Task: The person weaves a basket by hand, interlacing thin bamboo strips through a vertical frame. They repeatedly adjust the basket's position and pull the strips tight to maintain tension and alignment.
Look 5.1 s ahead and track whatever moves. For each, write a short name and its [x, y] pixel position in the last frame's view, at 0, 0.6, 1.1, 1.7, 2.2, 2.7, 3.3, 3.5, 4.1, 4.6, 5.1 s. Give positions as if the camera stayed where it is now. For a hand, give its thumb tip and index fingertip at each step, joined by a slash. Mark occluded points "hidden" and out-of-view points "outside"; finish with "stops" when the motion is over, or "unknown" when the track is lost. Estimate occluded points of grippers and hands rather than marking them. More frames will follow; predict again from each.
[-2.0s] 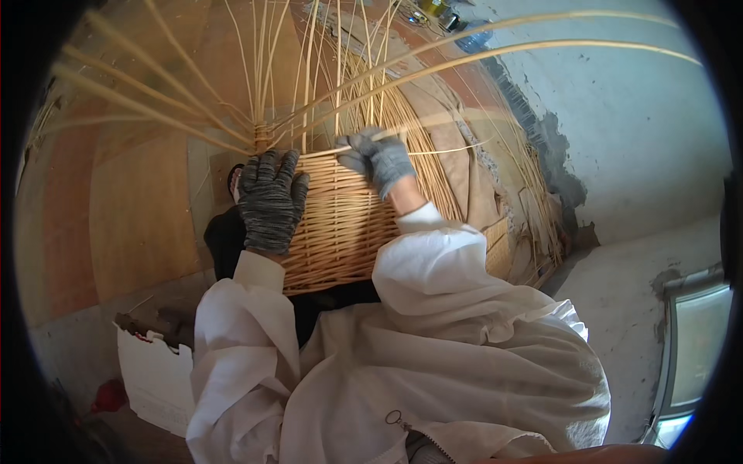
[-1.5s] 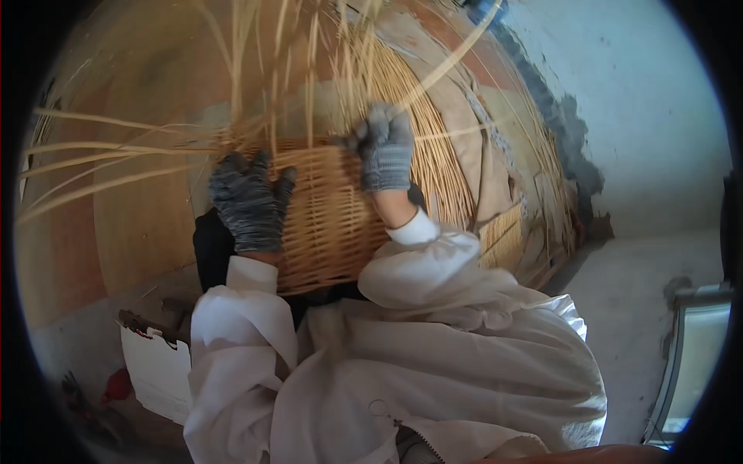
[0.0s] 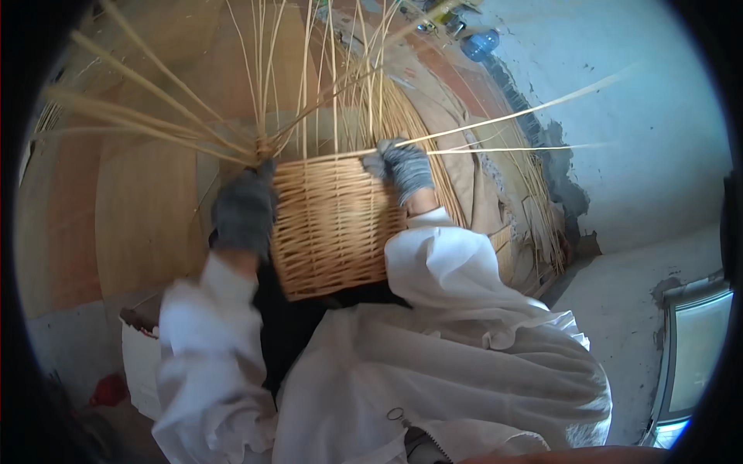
woven wicker basket: [333, 224] [347, 219] [344, 201] [357, 207] [351, 220] [339, 215] [331, 220] [330, 218] [325, 226] [345, 216] [334, 212]
thin bamboo strip: [470, 126] [461, 95] [493, 173] [499, 180] [441, 170] hidden hidden hidden hidden hidden hidden
thin bamboo strip: hidden hidden hidden hidden hidden hidden [409, 57] [409, 57] [442, 113] [470, 130] [414, 166]
left hand: [284, 179]/[271, 156] [287, 177]/[293, 157] [398, 176]/[383, 137] [388, 166]/[380, 148] [405, 142]/[408, 118] [266, 177]/[262, 167] [311, 177]/[290, 155] [322, 179]/[296, 163] [285, 170]/[276, 161] [338, 137]/[316, 128] [367, 177]/[347, 157]
right hand: [381, 143]/[381, 155] [399, 119]/[394, 114] [411, 133]/[407, 129] [394, 157]/[385, 148] [380, 164]/[382, 160] [256, 167]/[253, 156] [313, 107]/[315, 95] [337, 109]/[342, 102] [376, 135]/[367, 136] [383, 146]/[382, 140] [416, 142]/[412, 126]

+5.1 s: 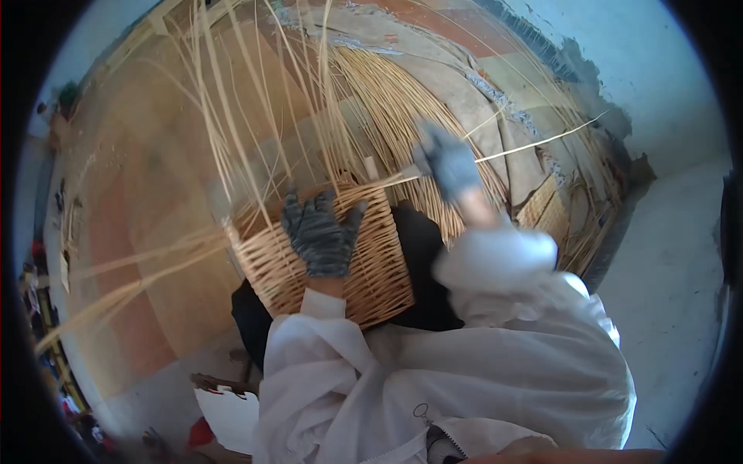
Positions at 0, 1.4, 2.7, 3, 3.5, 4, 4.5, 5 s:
woven wicker basket: [331, 255] [330, 274] [335, 260] [332, 263] [323, 272] [318, 273] [335, 262] [334, 259]
thin bamboo strip: hidden [398, 112] [415, 52] [454, 171] hidden hidden hidden hidden
thin bamboo strip: hidden hidden hidden hidden [329, 36] [431, 130] [419, 133] [435, 157]
left hand: [357, 205]/[329, 189] [265, 262]/[246, 250] [381, 188]/[347, 161] [399, 208]/[367, 174] [266, 232]/[245, 221] [274, 235]/[258, 219] [317, 225]/[286, 205] [349, 204]/[315, 186]
right hand: [406, 139]/[395, 121] [309, 216]/[288, 209] [392, 114]/[387, 116] [459, 140]/[457, 136] [229, 235]/[227, 225] [318, 177]/[318, 178] [371, 152]/[364, 152] [443, 162]/[442, 149]

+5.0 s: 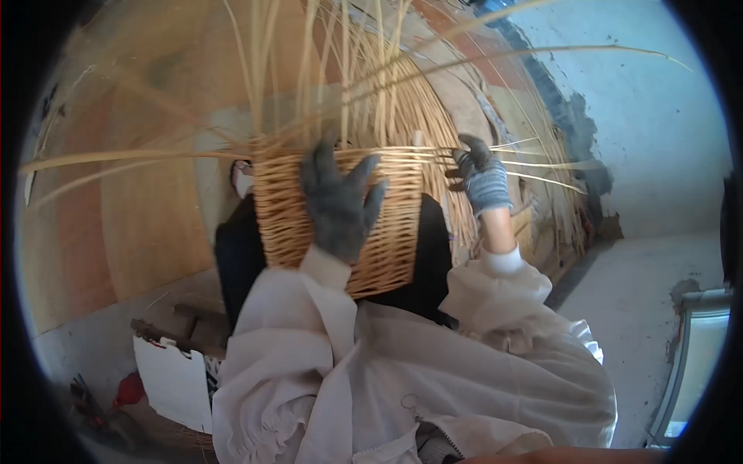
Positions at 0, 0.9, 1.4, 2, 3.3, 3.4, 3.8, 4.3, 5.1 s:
woven wicker basket: [334, 220] [302, 230] [330, 219] [331, 213] [326, 224] [315, 232] [309, 229] [324, 224] [331, 214]
thin bamboo strip: hidden hidden [442, 90] [455, 78] hidden hidden hidden hidden hidden
left hand: [365, 166]/[336, 140] [246, 184]/[267, 132] [319, 185]/[290, 149] [388, 166]/[364, 136] [242, 194]/[222, 188] [241, 185]/[221, 176] [235, 180]/[229, 162] [305, 162]/[277, 142] [385, 164]/[359, 140]
right hand: [455, 154]/[454, 143] [258, 162]/[260, 174] [353, 132]/[352, 137] [407, 104]/[398, 102] [378, 160]/[381, 140] [323, 185]/[317, 168] [295, 156]/[286, 141] [310, 68]/[307, 65] [477, 151]/[476, 140]

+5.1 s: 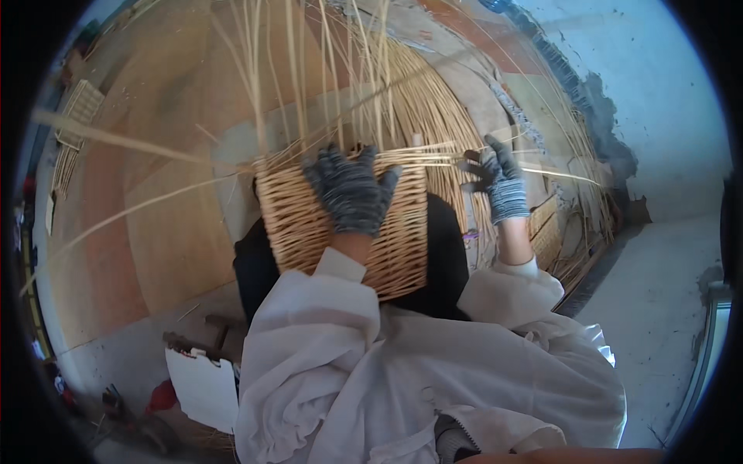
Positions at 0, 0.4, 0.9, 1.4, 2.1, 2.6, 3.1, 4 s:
woven wicker basket: [342, 226] [336, 235] [333, 233] [334, 235] [348, 221] [352, 219] [370, 241] [334, 242]
thin bamboo strip: hidden [389, 78] [334, 116] [381, 40] [472, 96] [542, 154] [509, 156] hidden
left hand: [392, 173]/[364, 151] [278, 188]/[255, 171] [267, 202]/[249, 187] [270, 197]/[254, 188] [364, 167]/[324, 137] [413, 161]/[390, 146] [397, 96]/[396, 89] [272, 202]/[250, 185]
right hand: [485, 151]/[486, 139] [284, 156]/[284, 153] [310, 145]/[304, 142] [349, 112]/[333, 116] [422, 115]/[411, 110] [443, 151]/[434, 130] [377, 173]/[387, 159] [348, 223]/[353, 200]

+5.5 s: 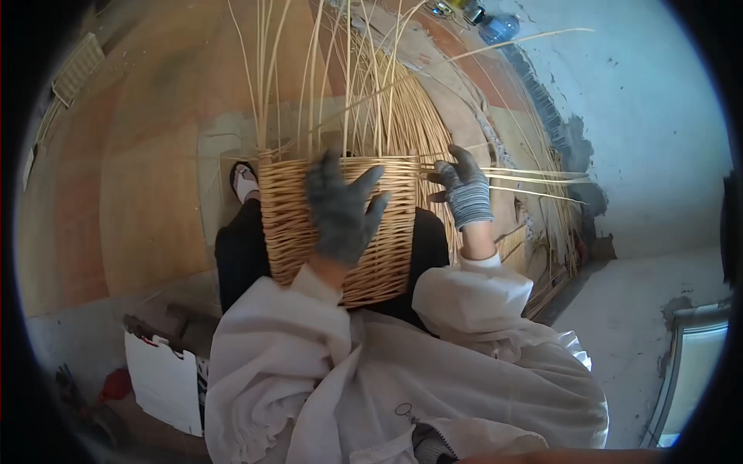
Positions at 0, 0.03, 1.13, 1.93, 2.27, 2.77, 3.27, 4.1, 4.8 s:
woven wicker basket: [337, 230] [337, 230] [304, 233] [342, 224] [325, 221] [321, 225] [325, 230] [329, 224] [310, 233]
thin bamboo strip: hidden hidden [121, 205] [121, 205] [121, 205] [121, 205] [347, 34] hidden hidden
left hand: [359, 183]/[342, 160] [340, 190]/[321, 166] [289, 151]/[271, 111] [341, 124]/[325, 107] [399, 179]/[374, 150] [241, 182]/[231, 170] [296, 170]/[276, 149] [286, 190]/[273, 167] [243, 190]/[234, 177]
right hand: [427, 157]/[428, 148] [416, 157]/[418, 146] [314, 124]/[311, 117] [397, 142]/[395, 135] [442, 140]/[458, 129] [261, 196]/[265, 191] [293, 91]/[296, 88] [473, 157]/[480, 146] [280, 159]/[277, 161]

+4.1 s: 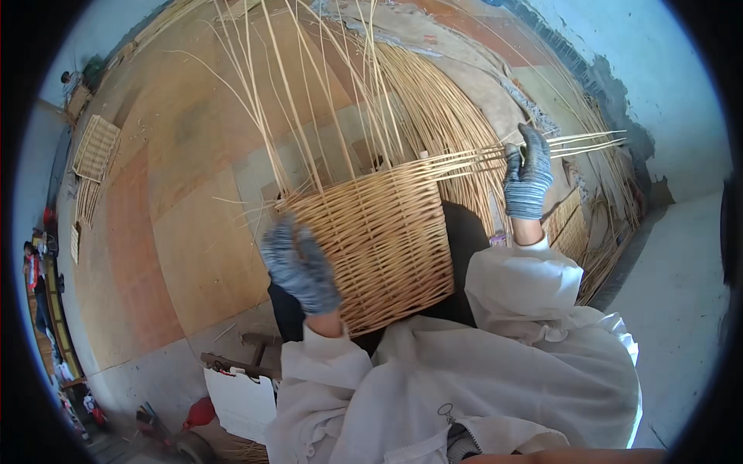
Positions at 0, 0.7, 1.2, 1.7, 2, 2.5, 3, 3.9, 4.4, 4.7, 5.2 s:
woven wicker basket: [369, 246] [358, 250] [361, 242] [359, 242] [360, 238] [374, 243] [365, 248] [374, 242] [322, 256] [314, 257] [343, 248]
thin bamboo strip: hidden hidden hidden hidden hidden hidden hidden hidden [301, 153] [302, 153] [322, 165]
left hand: [322, 223]/[305, 205] [287, 226]/[276, 216] [297, 224]/[276, 216] [296, 221]/[281, 214] [295, 222]/[279, 213] [302, 218]/[284, 212] [329, 169]/[304, 142] [377, 218]/[362, 196] [308, 220]/[294, 208] [308, 220]/[290, 204] [325, 209]/[308, 192]
right hand: [503, 144]/[507, 131] [316, 189]/[314, 190] [303, 189]/[299, 184] [305, 193]/[298, 192] [302, 177]/[290, 180] [381, 155]/[369, 144] [354, 131]/[346, 122] [463, 147]/[460, 131] [294, 200]/[293, 194] [288, 205]/[290, 200] [327, 158]/[319, 141]

